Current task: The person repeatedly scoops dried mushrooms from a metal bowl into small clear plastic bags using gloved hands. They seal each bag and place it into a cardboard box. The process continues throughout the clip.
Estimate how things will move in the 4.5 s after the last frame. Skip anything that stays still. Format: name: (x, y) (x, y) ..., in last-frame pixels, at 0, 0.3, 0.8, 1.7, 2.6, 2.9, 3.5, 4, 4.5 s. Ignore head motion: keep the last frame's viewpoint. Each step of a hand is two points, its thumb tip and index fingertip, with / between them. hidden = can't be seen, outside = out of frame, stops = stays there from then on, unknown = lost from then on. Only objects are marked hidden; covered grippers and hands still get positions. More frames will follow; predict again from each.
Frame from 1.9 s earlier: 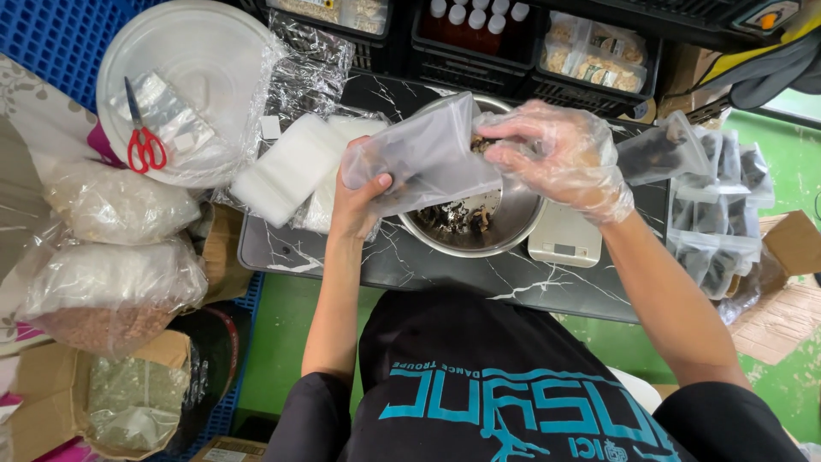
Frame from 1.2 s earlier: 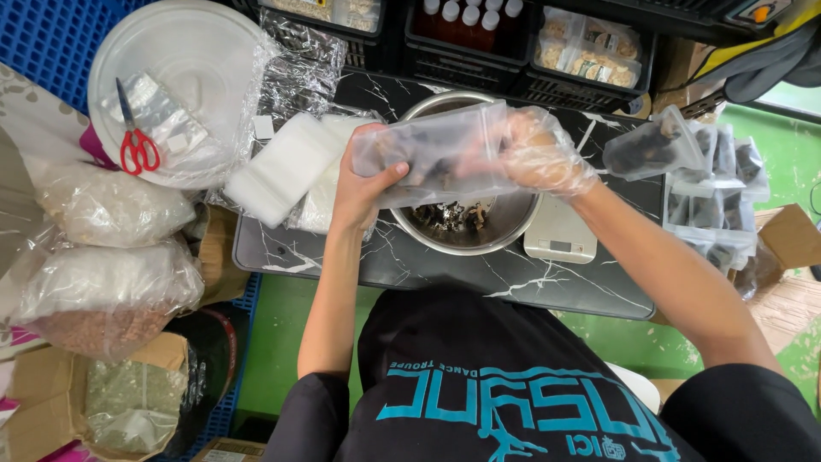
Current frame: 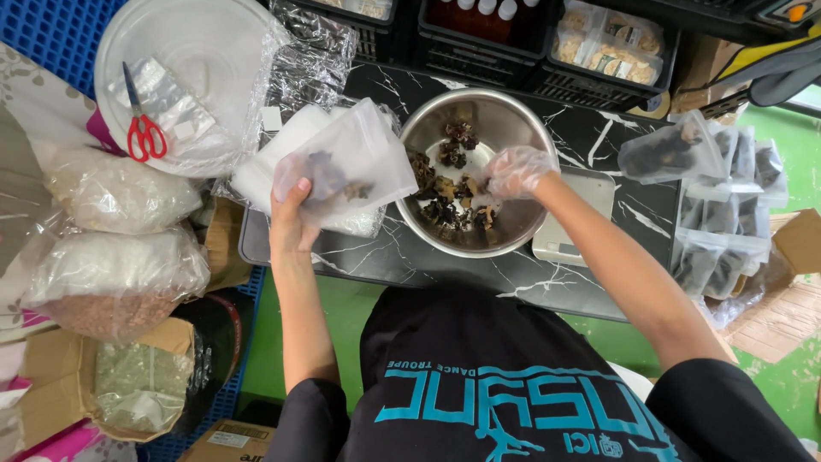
clear zip pouch with dried mushrooms: (344, 164) (377, 162) (412, 169) (447, 189) (392, 116) (379, 131) (428, 153) (438, 161) (430, 171)
dark dried mushroom clump: hidden hidden hidden hidden hidden (479, 195) (516, 121) (473, 157) (439, 172)
left hand: (310, 175)/(302, 152) (343, 171)/(326, 143) (391, 176)/(363, 142) (428, 193)/(406, 157) (355, 134)/(334, 105) (336, 149)/(298, 120) (388, 159)/(346, 114) (408, 171)/(370, 129) (413, 176)/(386, 145)
right hand: (518, 182)/(514, 189) (466, 164)/(473, 155) (484, 179)/(477, 149) (495, 180)/(491, 174) (514, 121)/(507, 97) (489, 203)/(487, 190) (512, 128)/(528, 111) (482, 136)/(484, 122) (475, 152)/(463, 159)

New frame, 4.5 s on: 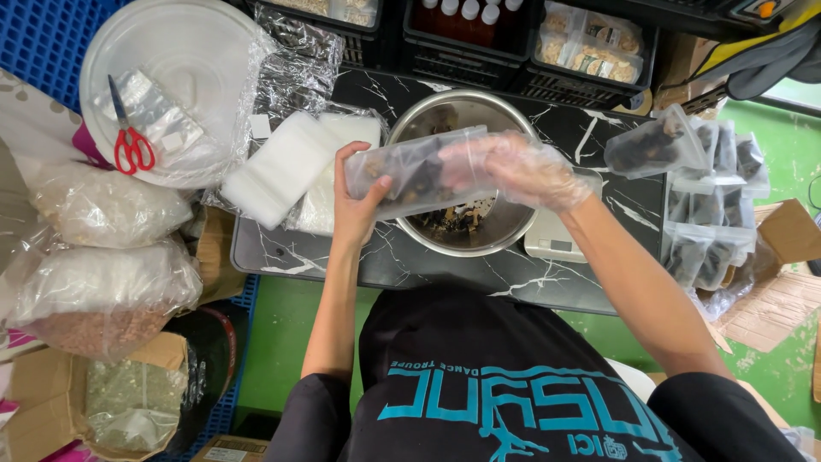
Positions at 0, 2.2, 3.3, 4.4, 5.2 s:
clear zip pouch with dried mushrooms: (418, 172) hidden (622, 197) stops
brown dried mushroom piece: hidden hidden (470, 169) (480, 161) (493, 181)
left hand: (401, 178)/(374, 148) (378, 172)/(384, 156) (469, 168)/(466, 160) (468, 144)/(473, 141) (473, 174)/(466, 162)
right hand: (462, 152)/(451, 160) (595, 147)/(600, 144) (470, 192)/(466, 164) (460, 160)/(466, 168) (487, 191)/(490, 173)

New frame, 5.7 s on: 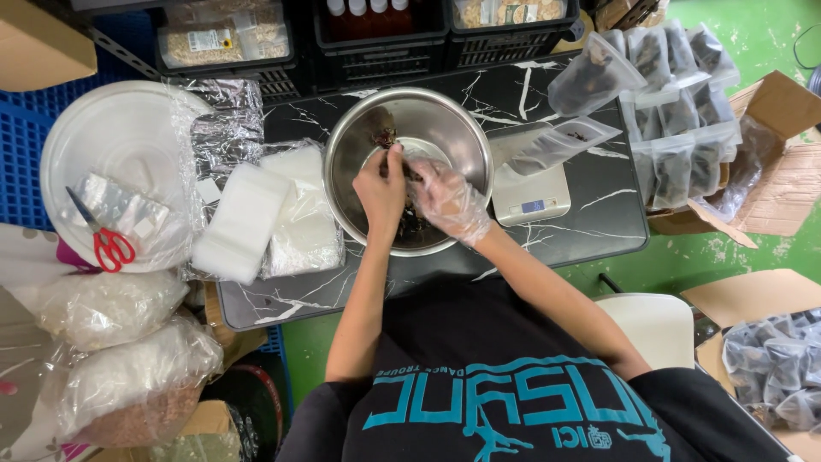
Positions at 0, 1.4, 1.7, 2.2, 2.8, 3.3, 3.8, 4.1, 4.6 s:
brown dried mushroom piece: (410, 171) (438, 184) (449, 192) (521, 153) (632, 94) (593, 127) (574, 139) stops
left hand: (396, 150)/(400, 161) (450, 134)/(437, 150) (385, 120)/(378, 137) (420, 194)/(428, 175) (532, 160)/(515, 103) (584, 177)/(540, 104) (577, 182)/(521, 93) (491, 139)/(484, 139) (429, 124)/(443, 143)
right hand: (411, 183)/(407, 162) (438, 173)/(436, 175) (450, 195)/(447, 179) (454, 153)/(447, 137) (632, 110)/(637, 89) (594, 137)/(607, 126) (666, 140)/(674, 139) (707, 158)/(680, 177) (666, 146)/(655, 154)

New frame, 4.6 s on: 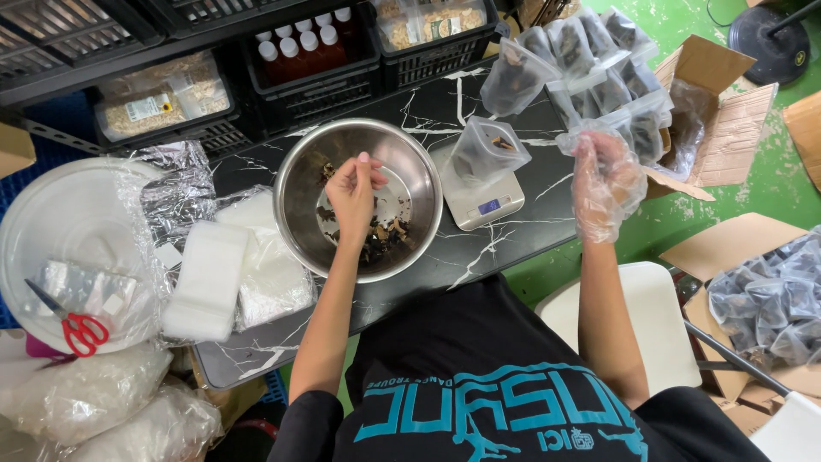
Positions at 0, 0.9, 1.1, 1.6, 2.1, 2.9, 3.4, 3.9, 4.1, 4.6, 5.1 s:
clear zip pouch with dried mushrooms: (485, 153) (485, 153) (487, 150) (502, 169) (487, 188) (495, 176) (477, 190) (471, 196) (472, 188) (475, 184) (457, 194)
left hand: (363, 153)/(382, 167) (334, 161)/(346, 165) (393, 160)/(393, 149) (522, 167)/(505, 156) (517, 167)/(501, 168) (509, 145)/(502, 151) (503, 155)/(496, 153) (493, 161)/(490, 155) (485, 153)/(482, 147) (470, 134)/(471, 135) (460, 148)/(456, 143)
right hand: (584, 132)/(577, 141) (404, 181)/(394, 170) (489, 159)/(491, 145) (528, 151)/(526, 143) (525, 158)/(524, 160) (521, 144)/(519, 150) (485, 153)/(486, 152) (484, 159)/(484, 157) (491, 152)/(491, 149) (504, 144)/(505, 149) (470, 159)/(467, 149)

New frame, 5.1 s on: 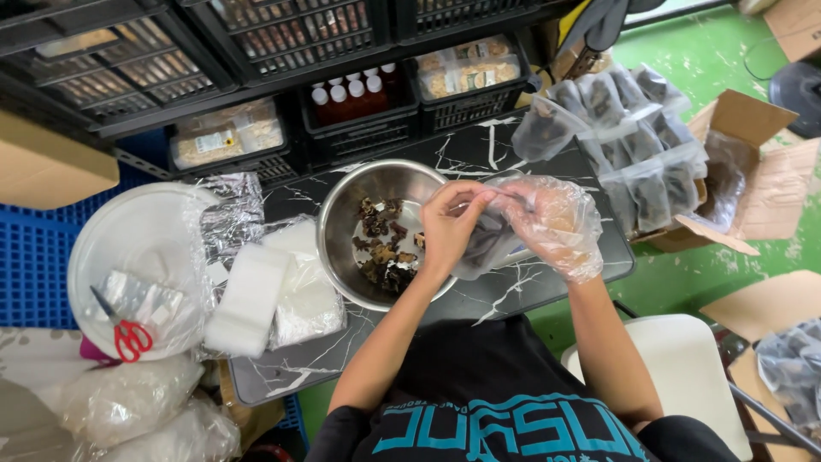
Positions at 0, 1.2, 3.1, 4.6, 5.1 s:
clear zip pouch with dried mushrooms: (488, 234) (612, 192) (545, 213) (588, 159) (579, 159)
left hand: (492, 192)/(489, 187) (478, 164)/(475, 144) (504, 217)/(509, 211) (334, 266)/(335, 250) (276, 291)/(248, 285)
right hand: (501, 202)/(499, 193) (657, 193)/(648, 190) (675, 163)/(661, 164) (610, 124)/(615, 126) (613, 91)/(621, 100)

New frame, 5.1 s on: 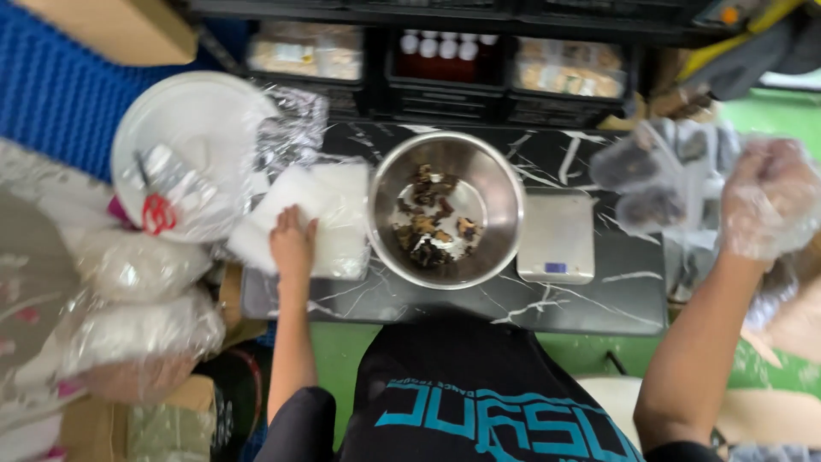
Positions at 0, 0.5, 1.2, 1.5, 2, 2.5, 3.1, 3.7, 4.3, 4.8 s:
empty clear zip pouch: (276, 218) (279, 216) (494, 194) (452, 226) (458, 206) (469, 195) (480, 180) (491, 168) (494, 203) (501, 207)
left hand: (316, 218)/(292, 203) (308, 217)/(310, 212) (456, 227)/(454, 226) (507, 256)/(502, 251) (508, 242)/(497, 248) (491, 240)/(485, 248) (485, 221)/(473, 236) (509, 244)/(501, 245) (470, 183)/(457, 181) (461, 179)/(457, 185)
right hand: (752, 143)/(752, 156) (393, 224)/(394, 194) (540, 173)/(562, 151) (482, 270)/(481, 230) (513, 239)/(516, 248) (483, 239)/(494, 251) (508, 234)/(506, 239) (530, 228)/(532, 230) (533, 228)/(526, 198) (503, 232)/(525, 237)

